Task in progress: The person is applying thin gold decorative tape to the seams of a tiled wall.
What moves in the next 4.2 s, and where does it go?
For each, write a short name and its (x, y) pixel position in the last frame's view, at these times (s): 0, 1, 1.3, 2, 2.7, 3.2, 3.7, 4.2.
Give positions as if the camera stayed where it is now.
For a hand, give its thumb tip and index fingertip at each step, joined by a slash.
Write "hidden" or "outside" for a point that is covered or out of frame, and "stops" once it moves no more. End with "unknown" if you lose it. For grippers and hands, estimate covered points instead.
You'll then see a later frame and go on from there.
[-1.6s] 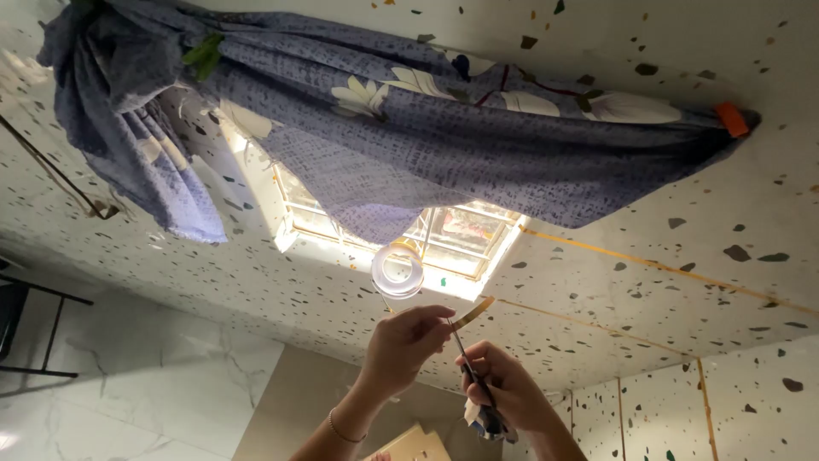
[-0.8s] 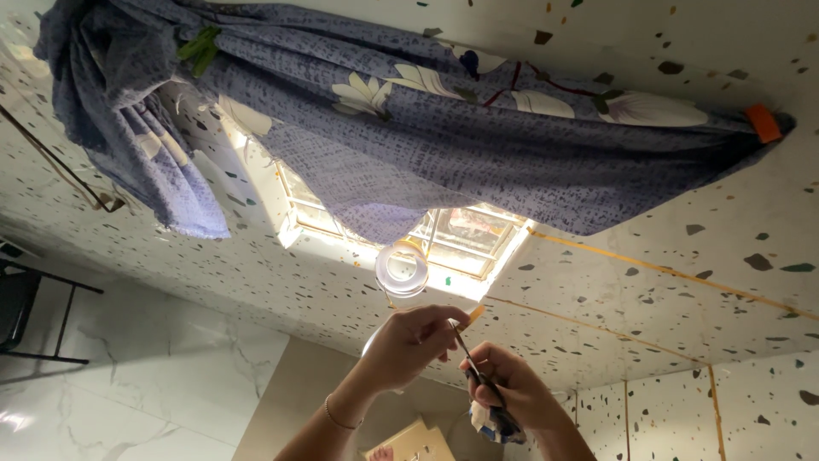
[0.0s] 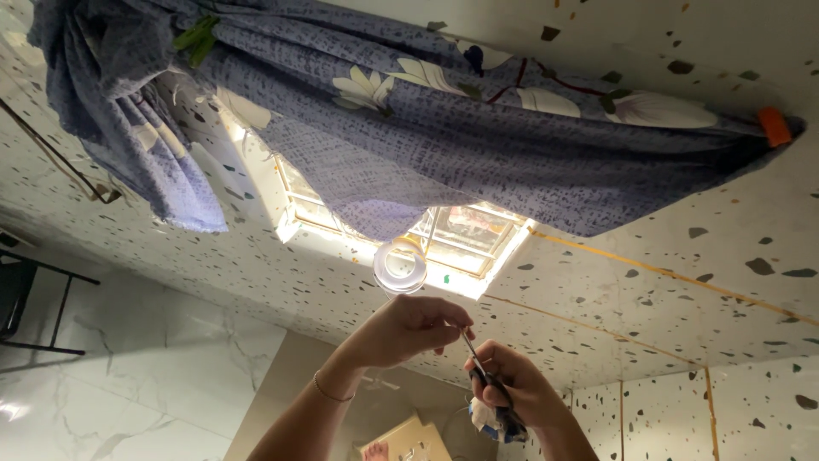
small black-handled scissors: (480, 368) (485, 370) (488, 369) (494, 370) (526, 345) (474, 330) (451, 274) (448, 271)
beige and blue cloth: (494, 419) (498, 422) (499, 420) (507, 413) (533, 393) (475, 382) (440, 313) (434, 300)
thin gold tape strip: (463, 327) (467, 312) (470, 315) (452, 344) (470, 359) (398, 328) (389, 318) (376, 309)
gold tape strip with white backing: hidden hidden hidden (416, 362) (440, 367) (409, 381) (384, 392) (378, 387)
left hand: (456, 331)/(469, 324) (464, 333)/(473, 330) (468, 332)/(477, 329) (474, 322)/(485, 309) (483, 323)/(482, 326) (449, 340)/(449, 342) (398, 329)/(399, 330) (392, 328)/(392, 332)
right hand: (487, 390)/(471, 370) (484, 393)/(477, 372) (483, 395)/(480, 373) (491, 398)/(489, 369) (500, 358)/(505, 355) (463, 343)/(457, 343) (447, 277)/(446, 285) (448, 268)/(446, 273)

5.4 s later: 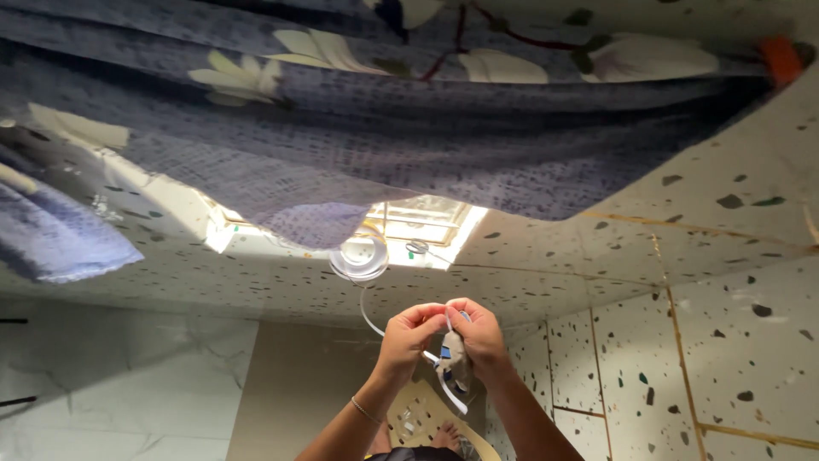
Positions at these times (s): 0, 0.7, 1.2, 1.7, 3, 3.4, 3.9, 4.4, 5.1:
beige and blue cloth: (454, 361) (481, 361) (465, 366) (445, 371) (482, 357) (474, 363) (441, 382) (401, 410) (357, 423)
thin gold tape strip: (435, 352) (454, 331) (441, 343) (424, 350) (463, 344) (448, 344) (417, 379) (376, 418) (326, 421)
gold tape strip with white backing: (372, 324) (389, 329) (374, 338) (379, 331) (396, 325) (392, 321) (374, 336) (354, 369) (324, 371)
left hand: (441, 317)/(447, 309) (461, 327)/(462, 321) (443, 340)/(443, 335) (421, 340)/(426, 338) (463, 314)/(466, 317) (453, 320)/(457, 323) (412, 348)/(416, 346) (359, 391)/(368, 387) (316, 394)/(325, 392)
right hand: (450, 309)/(444, 311) (471, 321)/(470, 320) (451, 335)/(449, 333) (431, 340)/(429, 338) (475, 324)/(475, 320) (464, 325)/(461, 324) (423, 350)/(419, 354) (371, 388)/(370, 389) (326, 400)/(325, 401)

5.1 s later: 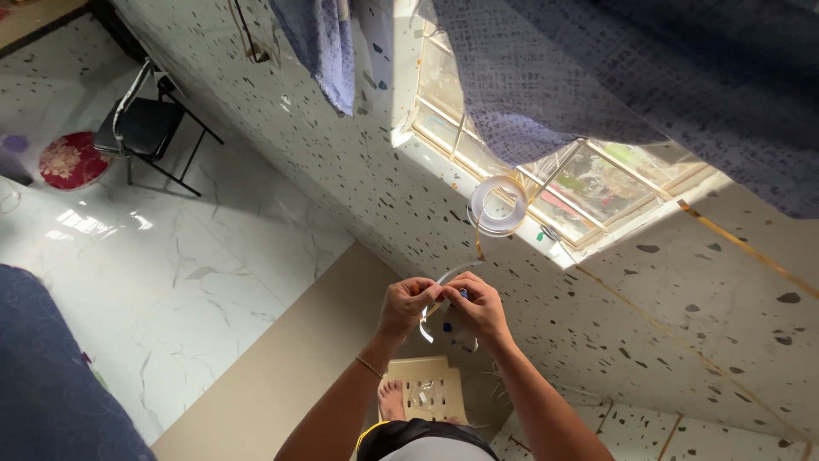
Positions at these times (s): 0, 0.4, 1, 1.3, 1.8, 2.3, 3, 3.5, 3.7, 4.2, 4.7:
beige and blue cloth: (459, 324) (455, 318) (453, 311) (450, 309) (436, 304) (441, 306) (447, 306) (445, 304) (444, 302) (471, 295) (546, 329)
thin gold tape strip: (434, 310) (432, 293) (431, 283) (429, 281) (425, 272) (427, 271) (427, 270) (428, 268) (426, 272) (431, 267) (476, 274)
gold tape strip with white backing: (449, 274) (444, 263) (417, 251) (428, 257) (396, 250) (407, 257) (426, 251) (419, 268) (417, 274) (411, 290) (435, 268)
white tape backing strip: hidden hidden hidden hidden hidden hidden hidden hidden hidden (460, 255) (533, 286)
left hand: (436, 286)/(441, 292) (432, 283)/(435, 286) (434, 279)/(434, 273) (432, 276)/(430, 272) (430, 271)/(427, 267) (428, 267)/(428, 265) (428, 268)/(430, 267) (427, 265)/(429, 265) (426, 262)/(430, 263) (414, 254)/(416, 255) (417, 228)/(420, 228)
right hand: (446, 291)/(443, 293) (441, 285)/(440, 287) (440, 276)/(438, 277) (437, 275)/(436, 275) (433, 267)/(434, 267) (436, 264)/(433, 267) (434, 266)/(434, 268) (432, 265)/(433, 265) (432, 264)/(432, 265) (486, 259)/(481, 262) (574, 304)/(570, 304)

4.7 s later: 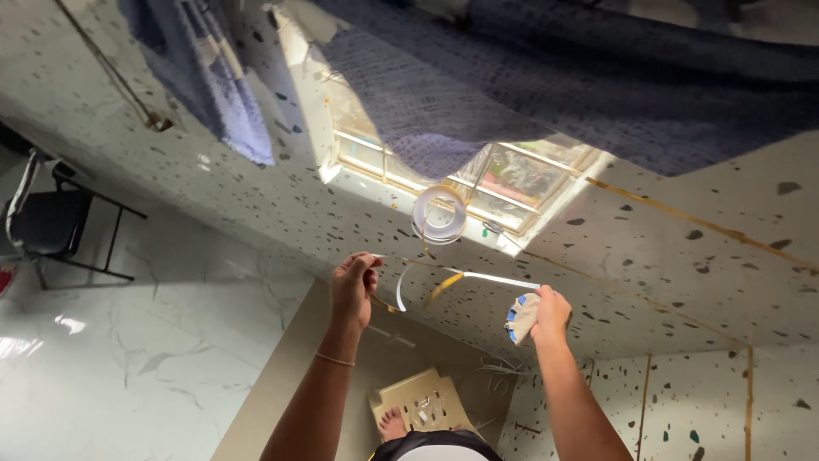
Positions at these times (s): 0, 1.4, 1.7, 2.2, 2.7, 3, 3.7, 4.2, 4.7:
beige and blue cloth: (521, 318) (712, 379) outside outside outside outside hidden hidden hidden
thin gold tape strip: (442, 284) (663, 313) outside outside outside outside hidden hidden hidden
gold tape strip with white backing: (398, 292) (599, 346) (753, 387) outside outside outside hidden hidden hidden
white tape backing strip: (499, 279) (571, 378) hidden hidden hidden hidden hidden hidden hidden
left hand: (370, 257)/(372, 256) (695, 268)/(691, 275) outside outside outside outside unknown
right hand: (541, 287)/(537, 288) (741, 344)/(744, 346) outside outside outside outside unknown

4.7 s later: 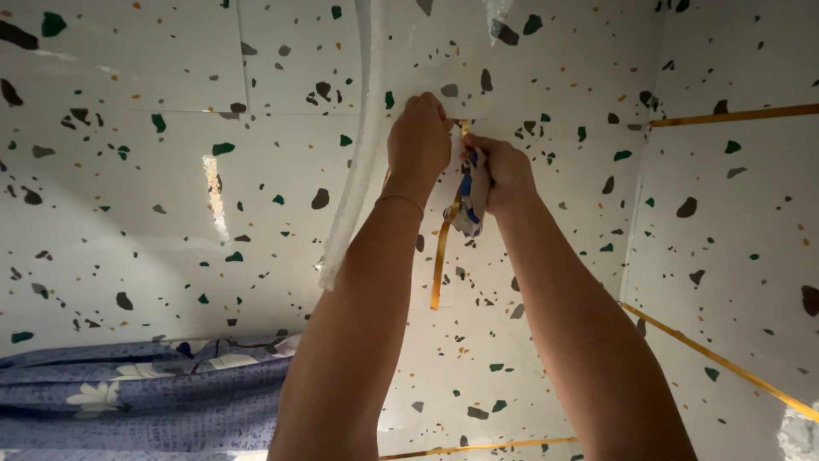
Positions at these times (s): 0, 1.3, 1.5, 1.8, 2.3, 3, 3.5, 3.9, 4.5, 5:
beige and blue cloth: (470, 192) (471, 187) (472, 189) (471, 190) (484, 245) (493, 362) (479, 375) (483, 381) stops
thin gold tape strip: (447, 223) (452, 215) (454, 216) (454, 218) (475, 214) (472, 215) (474, 222) (473, 224) (463, 220) (474, 222)
left hand: (448, 121)/(437, 115) (457, 108)/(436, 107) (466, 110)/(435, 107) (470, 113)/(436, 105) (475, 109)/(438, 100) (485, 109)/(451, 97) (483, 112)/(454, 102) (479, 114)/(452, 104) (477, 117)/(455, 108) (479, 118)/(457, 109)
right hand: (470, 135)/(469, 139) (474, 129)/(473, 134) (474, 130)/(473, 137) (476, 131)/(471, 139) (485, 180)/(472, 186) (522, 294)/(486, 298) (492, 314)/(479, 310) (492, 322)/(482, 319) (502, 322)/(491, 311) (509, 315)/(489, 307)

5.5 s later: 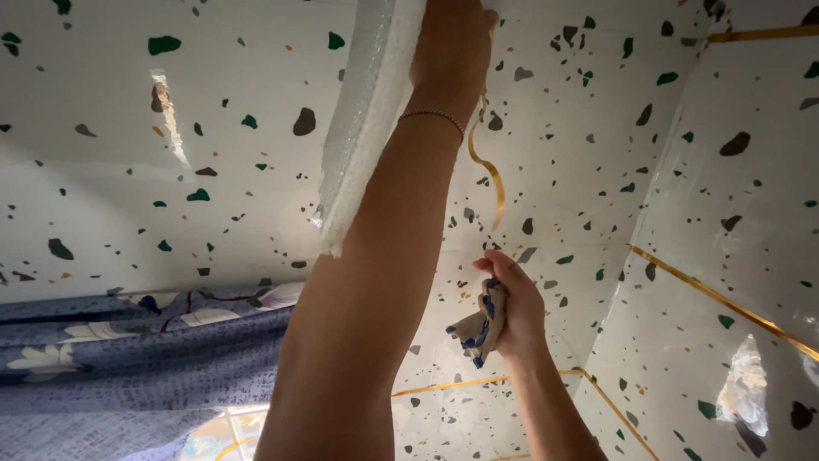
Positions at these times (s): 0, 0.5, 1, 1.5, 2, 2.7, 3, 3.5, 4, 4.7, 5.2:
beige and blue cloth: (479, 323) (489, 325) (485, 328) (492, 325) (489, 320) (458, 318) stops
thin gold tape strip: (472, 141) (488, 154) (483, 147) (491, 147) (491, 144) (485, 139) (477, 136) (478, 132) (480, 134) stops
gold tape strip with white backing: hidden hidden hidden hidden hidden (389, 93) (386, 92) (389, 94) (395, 91) (361, 363) (365, 351)
left hand: (501, 25)/(475, 24) (502, 20)/(483, 34) (497, 8)/(489, 33) (499, 19)/(488, 45) (505, 11)/(490, 38) (495, 8)/(470, 13) (492, 9)/(463, 20) (489, 6)/(467, 23) (496, 1)/(476, 25) (498, 42)/(474, 25) (496, 154)/(464, 74)
right hand: (502, 261)/(490, 256) (533, 257)/(494, 244) (502, 264)/(491, 260) (515, 266)/(499, 257) (512, 261)/(495, 256) (477, 263)/(467, 261) (467, 257)/(453, 256) (465, 255)/(452, 257) (465, 249)/(455, 255) (466, 255)/(456, 262) (462, 257)/(454, 264)

